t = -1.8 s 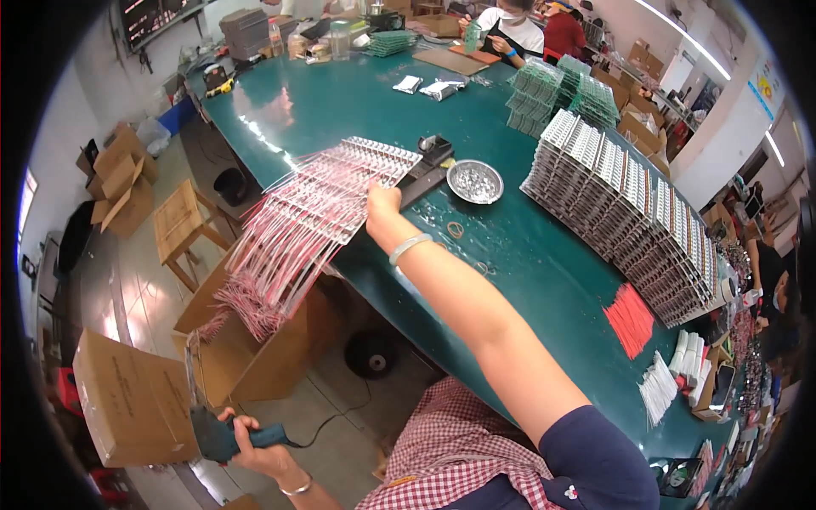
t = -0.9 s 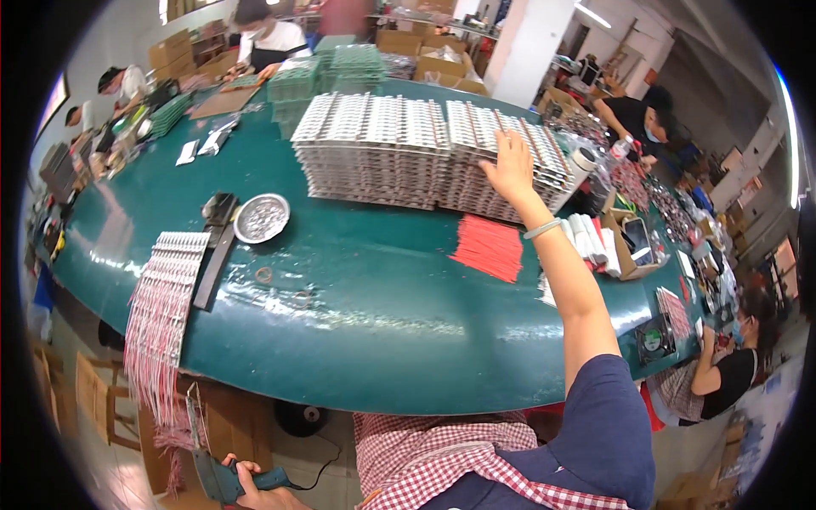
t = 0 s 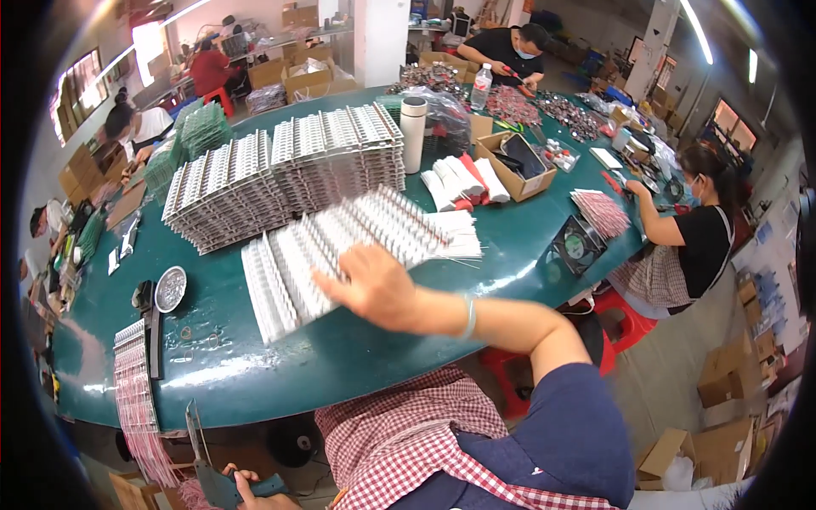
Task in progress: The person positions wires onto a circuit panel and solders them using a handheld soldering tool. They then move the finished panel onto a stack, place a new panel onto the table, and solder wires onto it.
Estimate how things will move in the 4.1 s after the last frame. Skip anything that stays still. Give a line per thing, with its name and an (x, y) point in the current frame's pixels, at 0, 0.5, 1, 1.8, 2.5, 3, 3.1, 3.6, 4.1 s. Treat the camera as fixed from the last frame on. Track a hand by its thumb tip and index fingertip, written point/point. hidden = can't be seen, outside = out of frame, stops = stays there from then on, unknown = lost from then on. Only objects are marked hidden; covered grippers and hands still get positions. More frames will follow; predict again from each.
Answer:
teal soldering gun: (216, 483) (222, 443) (232, 416) (201, 408) (97, 448) (194, 420) (200, 416) (213, 399) (203, 396)
white circuit panel: (342, 258) (327, 344) (310, 346) (297, 338) stops
small bunch of white wires: hidden hidden hidden (452, 254) (448, 250) (442, 250) (437, 260) (383, 275) (382, 285)
left hand: (234, 471)/(217, 466) (244, 442)/(237, 432) (254, 417)/(241, 409) (224, 410)/(217, 404) (119, 449)/(114, 433) (216, 428)/(211, 415) (226, 423)/(221, 411) (234, 403)/(230, 394) (223, 397)/(222, 389)
right hand: (341, 285)/(313, 272) (323, 396)/(307, 371) (347, 374)/(349, 331) (447, 268)/(442, 253) (449, 253)/(439, 245) (428, 270)/(424, 266) (425, 281)/(424, 278) (365, 279)/(356, 274) (368, 288)/(360, 283)

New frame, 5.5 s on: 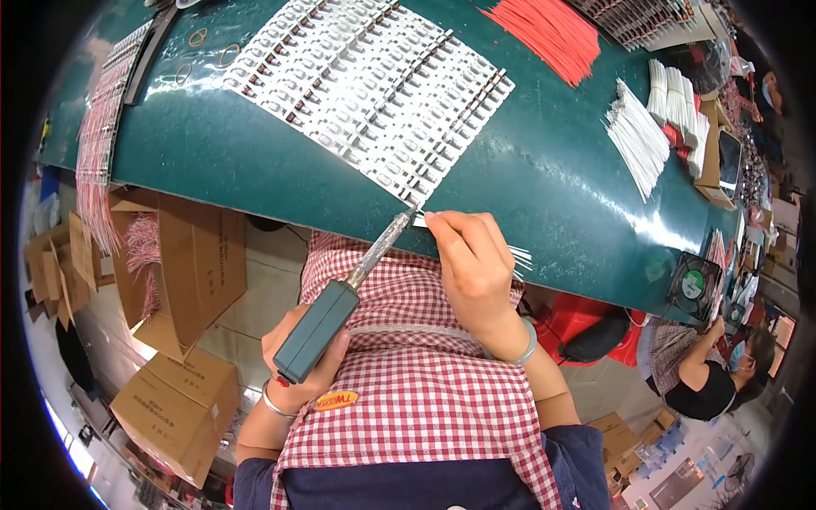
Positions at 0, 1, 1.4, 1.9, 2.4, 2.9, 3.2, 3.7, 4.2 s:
teal soldering gun: (326, 316) (319, 318) (333, 312) (342, 308) (331, 312) (347, 299) (347, 299) (336, 306) (353, 291)
small bunch of white wires: (472, 240) (477, 237) (477, 231) (480, 228) (482, 224) (486, 220) (488, 219) (493, 215) (493, 211)
left hand: (343, 333)/(333, 314) (339, 336)/(328, 314) (348, 328)/(340, 308) (353, 324)/(348, 310) (349, 325)/(341, 307) (360, 315)/(355, 298) (359, 315)/(356, 301) (354, 318)/(347, 299) (364, 308)/(361, 290)
right hand: (442, 239)/(437, 215) (447, 231)/(445, 211) (447, 230)/(444, 205) (442, 230)/(440, 204) (449, 218)/(448, 201) (451, 215)/(449, 195) (451, 216)/(450, 193) (460, 212)/(461, 188) (459, 212)/(459, 184)

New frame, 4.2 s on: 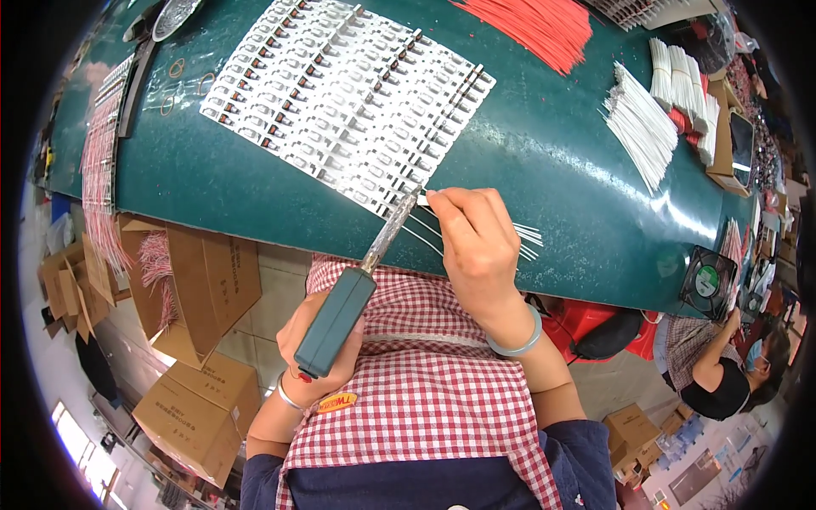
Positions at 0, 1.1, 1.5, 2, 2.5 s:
teal soldering gun: (343, 306) (346, 300) (341, 304) (340, 301) (354, 287)
small bunch of white wires: (478, 219) (487, 210) (488, 210) (494, 202) (493, 202)
left hand: (355, 321)/(349, 305) (359, 313)/(353, 295) (359, 313)/(353, 298) (357, 312)/(349, 289) (366, 303)/(361, 284)
right hand: (444, 221)/(440, 194) (453, 207)/(448, 182) (449, 210)/(448, 183) (462, 195)/(457, 174) (461, 199)/(455, 171)

